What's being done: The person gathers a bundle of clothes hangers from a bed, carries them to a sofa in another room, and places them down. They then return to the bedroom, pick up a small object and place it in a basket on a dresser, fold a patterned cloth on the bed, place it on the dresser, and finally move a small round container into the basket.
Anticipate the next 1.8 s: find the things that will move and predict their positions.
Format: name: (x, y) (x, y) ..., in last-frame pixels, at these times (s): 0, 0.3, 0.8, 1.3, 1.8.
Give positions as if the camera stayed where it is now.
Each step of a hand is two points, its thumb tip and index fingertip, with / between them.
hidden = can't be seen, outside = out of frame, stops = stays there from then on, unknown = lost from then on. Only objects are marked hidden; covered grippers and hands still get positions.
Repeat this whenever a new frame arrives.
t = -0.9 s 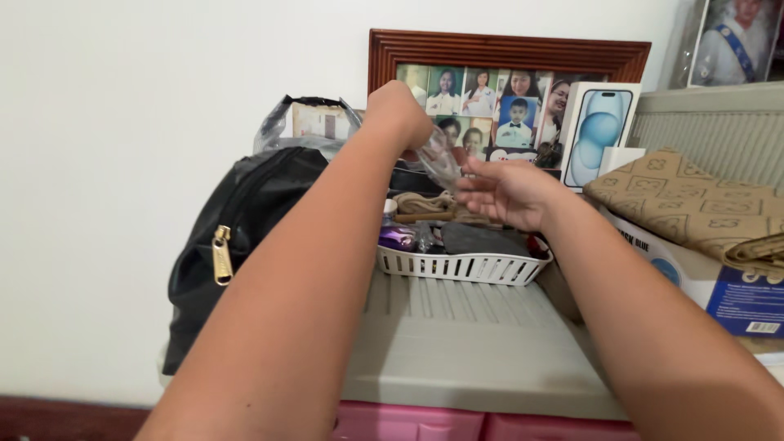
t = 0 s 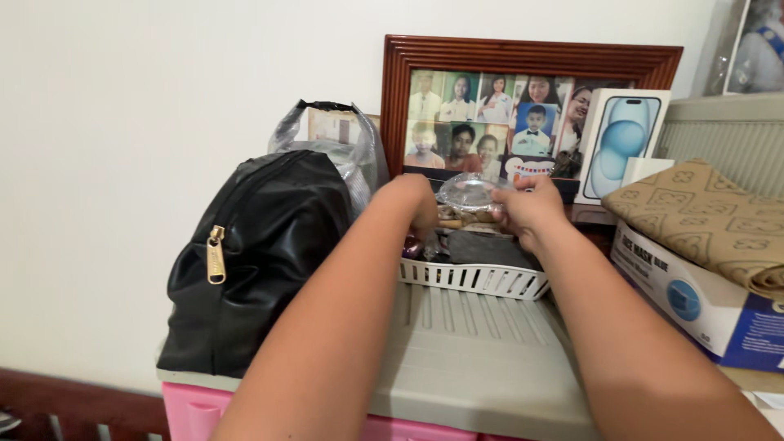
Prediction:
small round clear plastic container: (469, 192) (461, 198) (461, 202) (451, 202) (467, 170)
left hand: (416, 237)/(411, 228) (427, 230)/(418, 225) (433, 225)/(423, 227) (418, 238)/(409, 232) (442, 159)/(440, 139)
right hand: (494, 192)/(514, 185) (479, 199)/(483, 191) (482, 194)/(494, 188) (474, 205)/(476, 194) (500, 179)/(502, 169)

